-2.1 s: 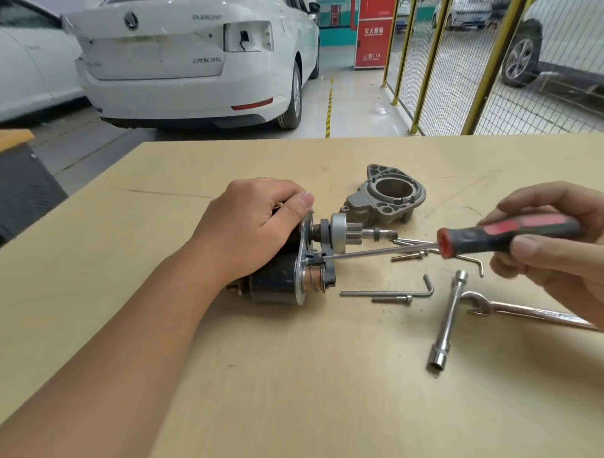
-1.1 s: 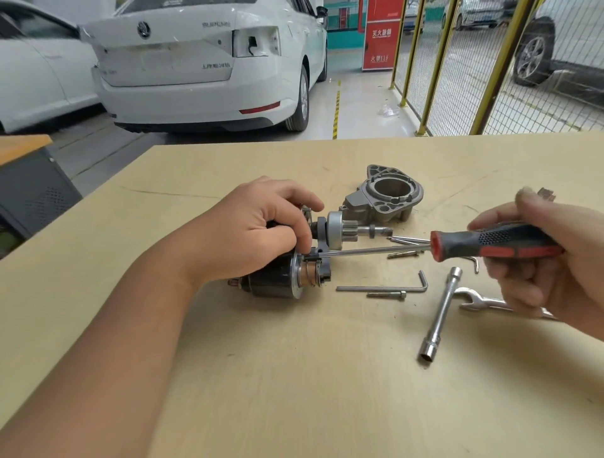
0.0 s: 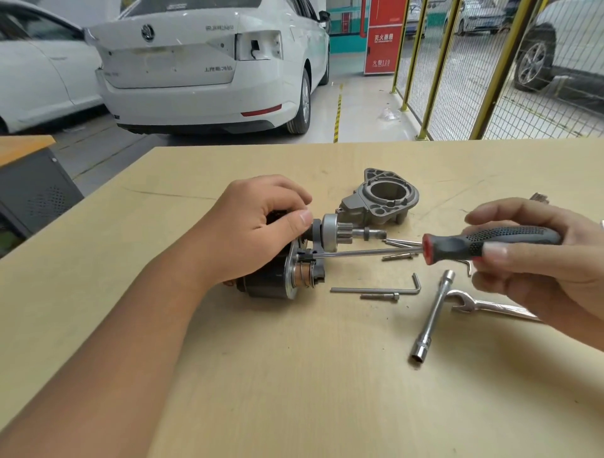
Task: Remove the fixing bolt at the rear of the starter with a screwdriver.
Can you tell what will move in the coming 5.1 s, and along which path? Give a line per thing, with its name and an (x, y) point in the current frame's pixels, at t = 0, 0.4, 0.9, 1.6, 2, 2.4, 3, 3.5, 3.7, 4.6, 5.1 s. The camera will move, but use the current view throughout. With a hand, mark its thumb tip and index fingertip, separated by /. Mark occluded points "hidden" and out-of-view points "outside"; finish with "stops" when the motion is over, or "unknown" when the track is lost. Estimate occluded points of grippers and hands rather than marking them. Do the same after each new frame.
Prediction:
left hand: (306, 212)/(309, 232) (296, 209)/(303, 200) (293, 207)/(299, 205) (291, 205)/(297, 206) (292, 206)/(299, 206) (293, 206)/(299, 205) (299, 199)/(314, 201) (282, 204)/(303, 200) (282, 204)/(303, 199) (288, 213)/(308, 203) (285, 214)/(308, 202)
right hand: (491, 252)/(464, 227) (501, 263)/(467, 229) (488, 229)/(455, 226) (487, 243)/(457, 227) (491, 247)/(456, 231) (486, 254)/(458, 234) (486, 257)/(454, 246) (499, 269)/(467, 231) (502, 224)/(462, 240) (486, 251)/(457, 231) (495, 264)/(461, 226)

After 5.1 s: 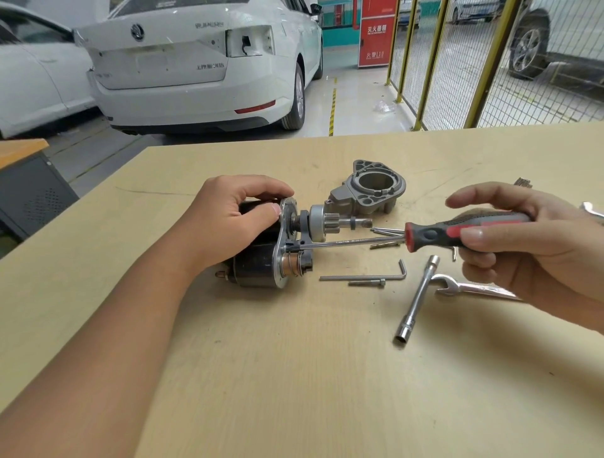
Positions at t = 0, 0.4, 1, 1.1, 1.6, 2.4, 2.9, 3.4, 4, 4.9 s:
left hand: (273, 207)/(295, 194) (275, 217)/(296, 196) (275, 218)/(294, 197) (275, 219)/(293, 196) (272, 220)/(289, 196) (270, 220)/(285, 196) (269, 219)/(283, 196) (272, 217)/(285, 195) (273, 217)/(286, 197) (283, 235)/(289, 234)
right hand: (470, 245)/(443, 212) (479, 238)/(447, 209) (460, 214)/(437, 225) (468, 216)/(440, 220) (466, 231)/(444, 216) (474, 200)/(446, 215) (469, 224)/(447, 219) (463, 242)/(449, 218) (463, 233)/(444, 216) (466, 213)/(443, 231)

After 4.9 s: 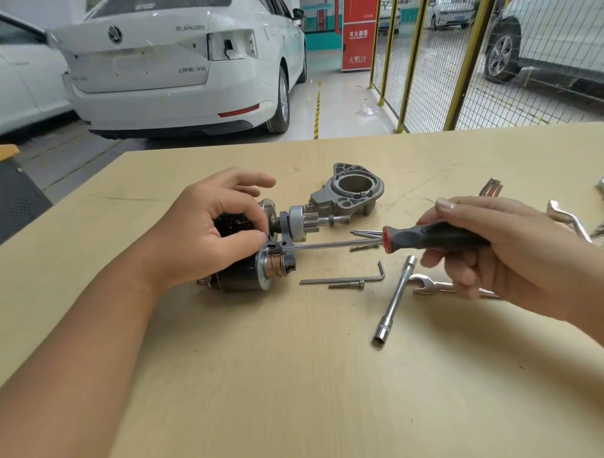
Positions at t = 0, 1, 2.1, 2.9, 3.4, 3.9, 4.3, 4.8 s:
left hand: (261, 239)/(267, 238) (256, 233)/(277, 240) (252, 204)/(269, 192) (255, 218)/(263, 203) (255, 228)/(268, 202) (253, 226)/(266, 199) (263, 229)/(274, 233) (256, 211)/(276, 194)
right hand: (437, 214)/(417, 232) (443, 208)/(422, 225) (432, 246)/(420, 212) (431, 258)/(424, 213) (437, 242)/(427, 212) (426, 214)/(414, 224) (435, 219)/(417, 224) (438, 207)/(414, 226)

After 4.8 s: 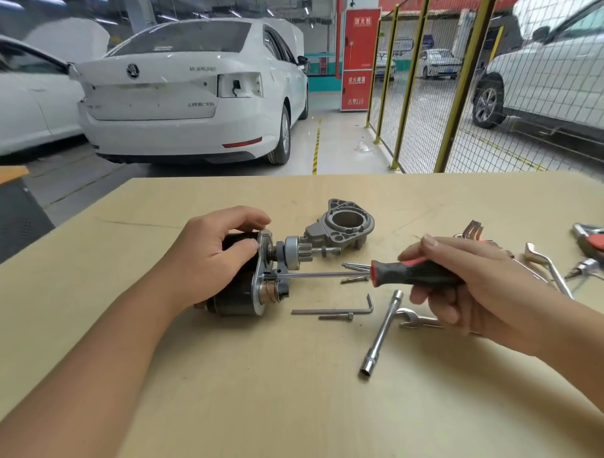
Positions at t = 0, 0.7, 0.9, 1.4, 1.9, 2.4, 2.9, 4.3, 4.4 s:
left hand: (253, 242)/(273, 227) (255, 241)/(266, 231) stops
right hand: (418, 247)/(398, 263) (415, 266)/(400, 269) (418, 286)/(403, 255) (420, 276)/(403, 251) (423, 278)/(404, 252) (412, 277)/(398, 256) (418, 253)/(395, 260) (416, 267)/(398, 258) (416, 289)/(398, 255)

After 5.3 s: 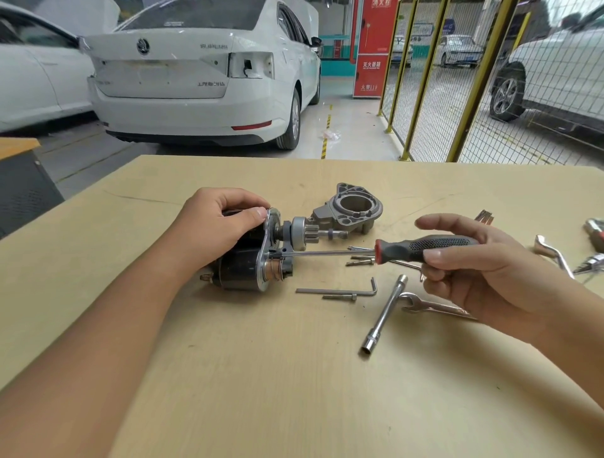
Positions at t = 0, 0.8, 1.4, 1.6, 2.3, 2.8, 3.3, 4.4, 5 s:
right hand: (427, 260)/(411, 229) (428, 259)/(414, 237) (419, 255)/(401, 243) (421, 252)/(406, 242) (430, 237)/(414, 230) (428, 231)/(408, 244) (427, 249)/(410, 234) (423, 258)/(410, 239) (432, 221)/(408, 241)

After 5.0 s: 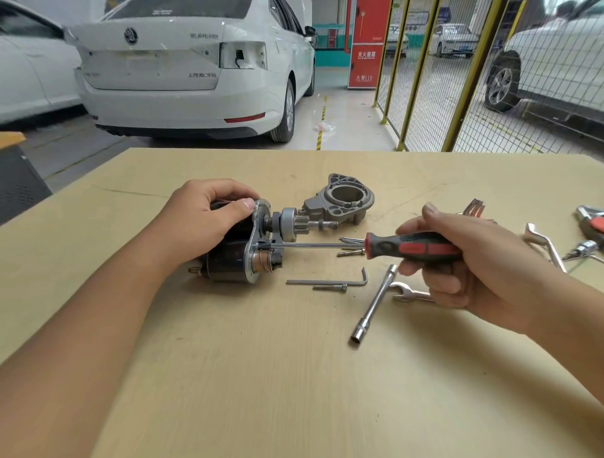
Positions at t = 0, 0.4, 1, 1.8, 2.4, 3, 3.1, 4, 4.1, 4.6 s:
right hand: (421, 209)/(397, 230) (413, 238)/(399, 227) (413, 221)/(394, 238) (411, 248)/(397, 231) (416, 225)/(394, 238) (413, 237)/(398, 231) (416, 262)/(405, 219) (416, 233)/(401, 228) (413, 263)/(405, 225) (416, 258)/(402, 224)

